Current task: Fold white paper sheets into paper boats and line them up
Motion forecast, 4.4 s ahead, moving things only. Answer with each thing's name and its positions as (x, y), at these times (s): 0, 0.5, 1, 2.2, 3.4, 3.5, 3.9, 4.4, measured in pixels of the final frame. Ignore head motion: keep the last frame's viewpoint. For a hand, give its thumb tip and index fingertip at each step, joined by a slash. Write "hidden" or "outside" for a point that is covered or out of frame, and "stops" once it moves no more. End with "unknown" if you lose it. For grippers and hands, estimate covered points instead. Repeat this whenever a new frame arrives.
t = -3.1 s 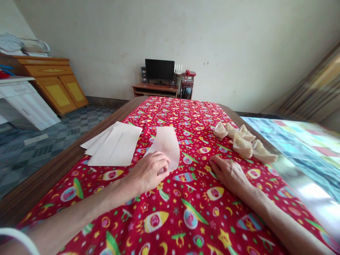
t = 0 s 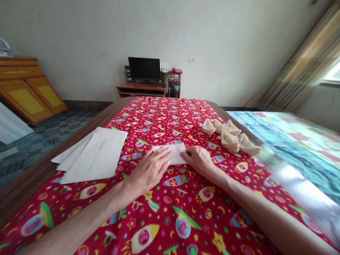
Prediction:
white paper sheet: (170, 154) (170, 154) (171, 154) (171, 156) (171, 156) (171, 156) (171, 155) (179, 163)
left hand: (167, 163)/(174, 153) (173, 171)/(178, 159) (172, 171)/(180, 161) (159, 177)/(167, 168) (155, 170)/(166, 164) (157, 170)/(167, 164) (159, 167)/(163, 166) (171, 180)/(172, 176)
right hand: (183, 152)/(188, 158) (184, 152)/(187, 157) (184, 152)/(188, 158) (186, 169)/(185, 171) (187, 167)/(188, 170) (187, 167)/(189, 171) (189, 168)/(188, 169) (183, 179)/(181, 180)

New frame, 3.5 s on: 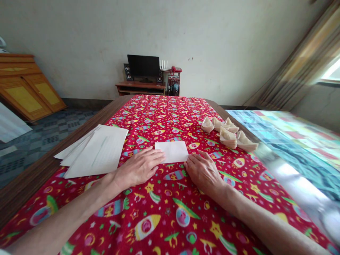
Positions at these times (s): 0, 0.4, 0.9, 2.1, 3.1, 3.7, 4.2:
white paper sheet: (171, 152) (171, 151) (179, 159) (171, 158) stops
left hand: (157, 166)/(167, 160) (159, 162)/(163, 162) (171, 174)/(172, 171) (160, 162)/(156, 167) (160, 155)/(155, 160) (173, 175)/(179, 161) (172, 174)/(178, 162)
right hand: (186, 162)/(188, 166) (189, 163)/(188, 164) (182, 174)/(181, 175) (183, 162)/(185, 168) (182, 156)/(187, 162) stops

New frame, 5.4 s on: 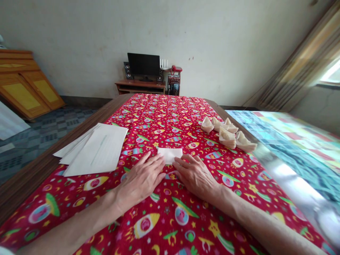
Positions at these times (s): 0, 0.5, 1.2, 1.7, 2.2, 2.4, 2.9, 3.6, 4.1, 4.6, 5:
white paper sheet: (170, 155) (170, 156) (170, 155) (169, 155) (173, 147) (179, 142) (171, 155) stops
left hand: (165, 174)/(169, 163) (160, 172)/(164, 165) (168, 177)/(175, 164) (160, 169)/(162, 167) (154, 159)/(157, 154) (155, 160)/(162, 144) (165, 171)/(169, 170) (166, 162)/(162, 168) (164, 163)/(160, 169) (163, 163)/(160, 168) (163, 164)/(160, 166)
right hand: (176, 171)/(175, 169) (181, 167)/(182, 170) (180, 168)/(182, 171) (181, 158)/(185, 158) (187, 151)/(189, 154) (191, 149)/(191, 152) (178, 167)/(178, 172) (183, 173)/(180, 171) stops

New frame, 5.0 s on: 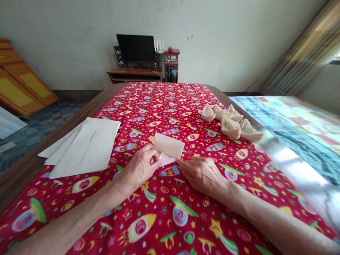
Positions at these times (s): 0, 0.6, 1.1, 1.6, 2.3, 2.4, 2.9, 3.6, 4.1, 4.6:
white paper sheet: (168, 149) (168, 149) (168, 149) (168, 149) (167, 148) (167, 149) (166, 150) (168, 148) (169, 149) (170, 157)
left hand: (160, 159)/(157, 162) (161, 162)/(173, 158) (157, 168)/(176, 160) (154, 170)/(175, 160) (149, 174)/(173, 162) (150, 175)/(173, 163) (147, 177)/(162, 168) (162, 169)/(169, 162) (155, 159)/(163, 156) (147, 168)/(166, 162)
right hand: (182, 168)/(179, 166) (182, 167)/(178, 165) (181, 170)/(176, 166) (180, 170)/(178, 167) (181, 168)/(180, 168) (181, 168)/(180, 168) (181, 168)/(180, 168) (182, 165)/(182, 167) (186, 154)/(181, 153) (176, 178)/(172, 176)

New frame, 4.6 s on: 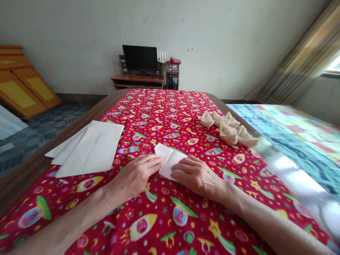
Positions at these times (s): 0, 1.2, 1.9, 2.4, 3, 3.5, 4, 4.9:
left hand: (149, 169)/(167, 165) (154, 176)/(171, 168) (154, 177)/(172, 169) (153, 178)/(171, 169) (155, 179)/(169, 172) (155, 179)/(169, 172) (150, 180)/(166, 175) (163, 171)/(171, 162)
right hand: (177, 179)/(173, 178) (171, 162)/(176, 163) (172, 161)/(175, 162) (172, 160)/(175, 161) (176, 174)/(176, 173) (184, 171)/(182, 172) (178, 173)/(178, 174) (176, 171)/(179, 173)

